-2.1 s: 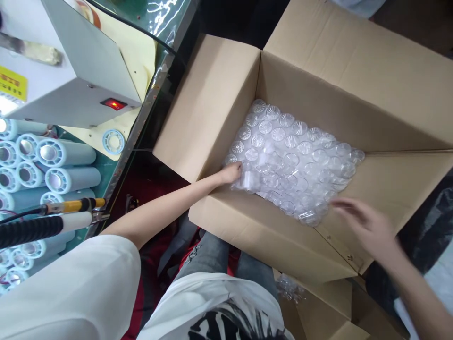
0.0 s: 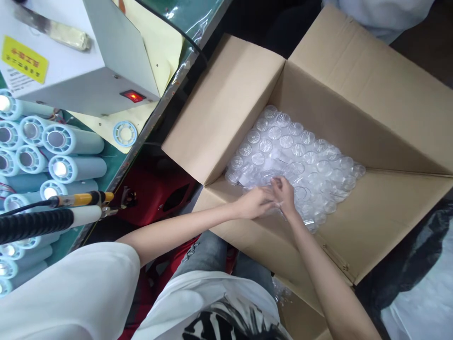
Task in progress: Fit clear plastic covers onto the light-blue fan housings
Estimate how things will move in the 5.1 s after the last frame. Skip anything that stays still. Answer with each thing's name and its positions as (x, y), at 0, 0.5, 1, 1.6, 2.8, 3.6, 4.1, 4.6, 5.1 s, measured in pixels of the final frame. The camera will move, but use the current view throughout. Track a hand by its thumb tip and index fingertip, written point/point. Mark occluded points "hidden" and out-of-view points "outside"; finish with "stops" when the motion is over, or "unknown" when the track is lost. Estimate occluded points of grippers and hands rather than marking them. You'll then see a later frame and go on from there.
bunch of thin translucent plastic bags: (273, 195) (248, 192) (267, 183) (263, 187) (272, 199) (260, 194) (266, 185) (245, 186) (252, 187)
left hand: (274, 201)/(278, 206) (251, 186)/(245, 189) unknown
right hand: (267, 180)/(267, 181) (253, 174)/(253, 176) (293, 175)/(285, 177) (287, 182)/(289, 186) (277, 179)/(277, 188) (265, 194)/(268, 198) (284, 185)/(285, 189) (251, 161)/(253, 162) (280, 171)/(280, 174)

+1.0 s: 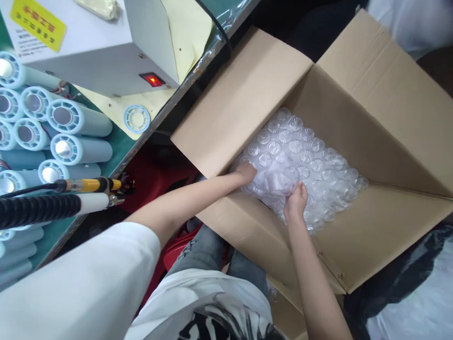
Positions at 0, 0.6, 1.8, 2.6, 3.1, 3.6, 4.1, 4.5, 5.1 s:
bunch of thin translucent plastic bags: (273, 185) (269, 189) (277, 202) (264, 196) (273, 188) (250, 186) (261, 189) (250, 191) (250, 195)
right hand: (301, 180)/(291, 182) (294, 187)/(296, 191) (287, 183)/(285, 192) (270, 196)/(272, 200) (293, 190)/(292, 194) (258, 162)/(260, 163) (291, 175)/(289, 178) (294, 183)/(296, 173) (289, 195)/(286, 195)

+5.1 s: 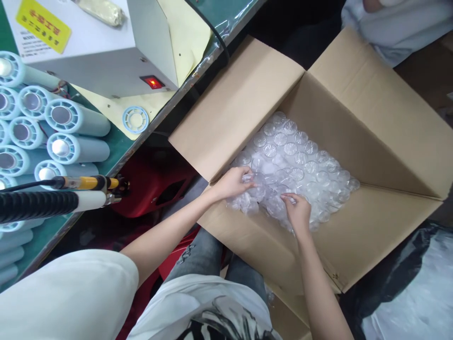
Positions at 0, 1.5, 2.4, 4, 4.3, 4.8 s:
bunch of thin translucent plastic bags: (246, 195) (258, 161) (258, 180) (254, 156) (261, 165) (264, 178)
left hand: (254, 184)/(251, 180) (253, 145)/(252, 144) (258, 158)/(260, 159) (251, 159)/(252, 154) (264, 141)/(267, 143) (287, 148)/(284, 143)
right hand: (284, 195)/(282, 196) (268, 150)/(272, 148) (261, 168)/(269, 153) (272, 138)/(271, 140) (269, 158)/(269, 162) (260, 198)/(259, 200)

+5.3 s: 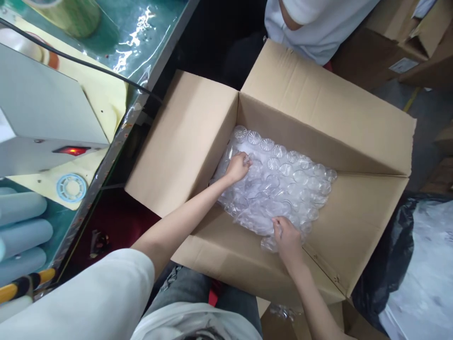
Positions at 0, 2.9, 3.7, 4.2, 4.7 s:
bunch of thin translucent plastic bags: (258, 198) (245, 212) (228, 211) (226, 215) (227, 216)
left hand: (251, 162)/(249, 163) (252, 201)/(249, 197) (227, 198)/(229, 200) (225, 209)/(226, 211) (224, 206)/(227, 199)
right hand: (272, 223)/(267, 226) (262, 145)/(262, 145) (236, 149)/(237, 149) (234, 155)/(237, 157) (259, 145)/(261, 146)

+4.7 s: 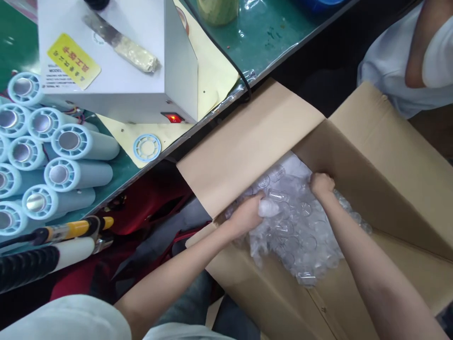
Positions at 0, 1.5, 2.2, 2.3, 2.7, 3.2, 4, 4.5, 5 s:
bunch of thin translucent plastic bags: (264, 225) (271, 241) (265, 278) (261, 271) (250, 249) (261, 246) (282, 212) stops
left hand: (263, 214)/(268, 208) (276, 221)/(278, 214) (278, 268)/(283, 256) (268, 251)/(270, 253) (255, 232)/(258, 220) (268, 229)/(273, 219) (278, 197)/(277, 200) (282, 199)/(281, 202) (279, 200)/(282, 200)
right hand: (306, 168)/(307, 169) (334, 254)/(327, 253) (282, 252)/(276, 242) (281, 247)/(272, 239) (273, 201)/(277, 182) (283, 182)/(283, 185) (310, 187)/(311, 189) (314, 180)/(307, 177) (316, 197)/(318, 197)

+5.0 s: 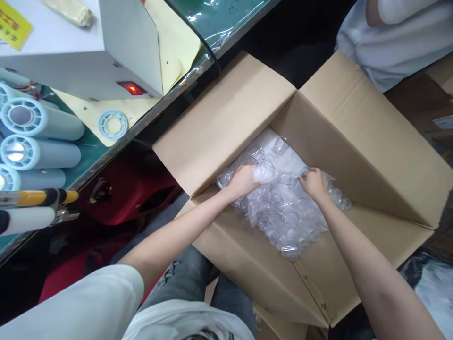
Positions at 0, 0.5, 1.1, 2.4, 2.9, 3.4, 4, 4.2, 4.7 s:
bunch of thin translucent plastic bags: (260, 191) (259, 197) (259, 202) (249, 207) (253, 231) (264, 226) (274, 221) (274, 217) (267, 230)
left hand: (256, 180)/(258, 179) (256, 188)/(258, 189) (259, 192)/(264, 191) (262, 190)/(263, 187) (267, 216)/(270, 210) unknown
right hand: (296, 177)/(298, 178) (303, 172)/(307, 172) (306, 170)/(309, 173) (296, 188)/(297, 189) (289, 198)/(285, 195) (301, 195)/(303, 196) (298, 202)/(296, 203) (303, 189)/(304, 188) (309, 187)/(313, 186)

